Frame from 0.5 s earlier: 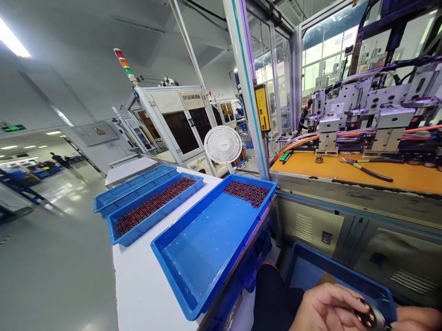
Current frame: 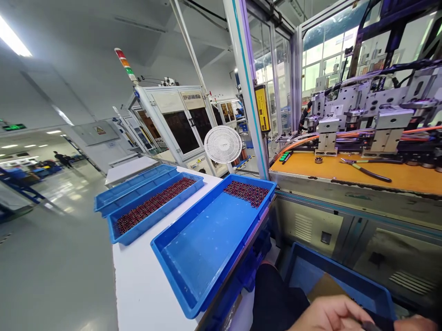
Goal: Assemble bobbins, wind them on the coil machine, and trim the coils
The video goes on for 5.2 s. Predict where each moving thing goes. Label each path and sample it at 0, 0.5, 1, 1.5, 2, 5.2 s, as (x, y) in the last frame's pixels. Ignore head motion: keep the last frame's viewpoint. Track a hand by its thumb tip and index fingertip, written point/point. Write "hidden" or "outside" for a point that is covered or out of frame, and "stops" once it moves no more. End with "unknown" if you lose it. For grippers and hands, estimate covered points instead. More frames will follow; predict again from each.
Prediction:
copper-wound stator coil: (375, 329) outside (369, 303) (368, 308) (373, 310) hidden
yellow and black wire cutters: (361, 167) (361, 167) (361, 167) (361, 167) (361, 167) (419, 317)

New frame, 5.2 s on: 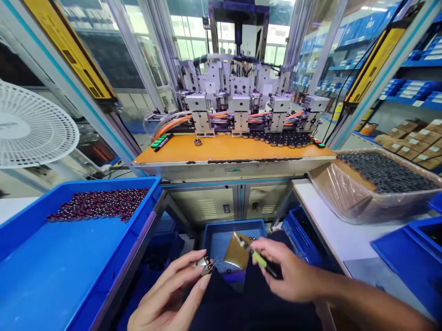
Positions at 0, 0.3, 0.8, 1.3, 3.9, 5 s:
yellow and black wire cutters: (257, 256) (254, 299) (249, 300) (248, 291) (231, 143) (231, 142)
right hand: (267, 273)/(247, 252) outside/(238, 286) outside/(231, 303) outside/(247, 321) (230, 146)/(234, 143) (230, 147)/(233, 144)

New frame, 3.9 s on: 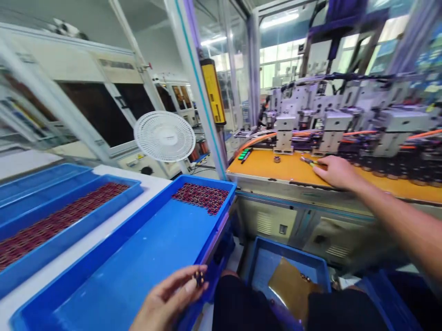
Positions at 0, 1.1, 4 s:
copper-wound stator coil: (277, 159) (277, 159) outside
yellow and black wire cutters: (314, 164) (313, 164) (371, 191)
right hand: (313, 167)/(316, 163) (312, 168)/(315, 165) outside

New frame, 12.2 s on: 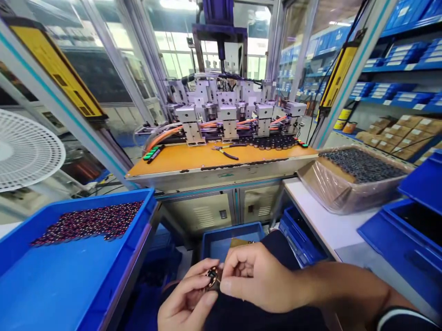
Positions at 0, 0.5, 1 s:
copper-wound stator coil: (213, 278) (228, 269) (238, 266)
left hand: (213, 289)/(206, 285) (208, 262)/(213, 258) (237, 280)/(225, 251)
right hand: (213, 294)/(227, 288) (231, 288)/(228, 266) (250, 271)/(241, 265)

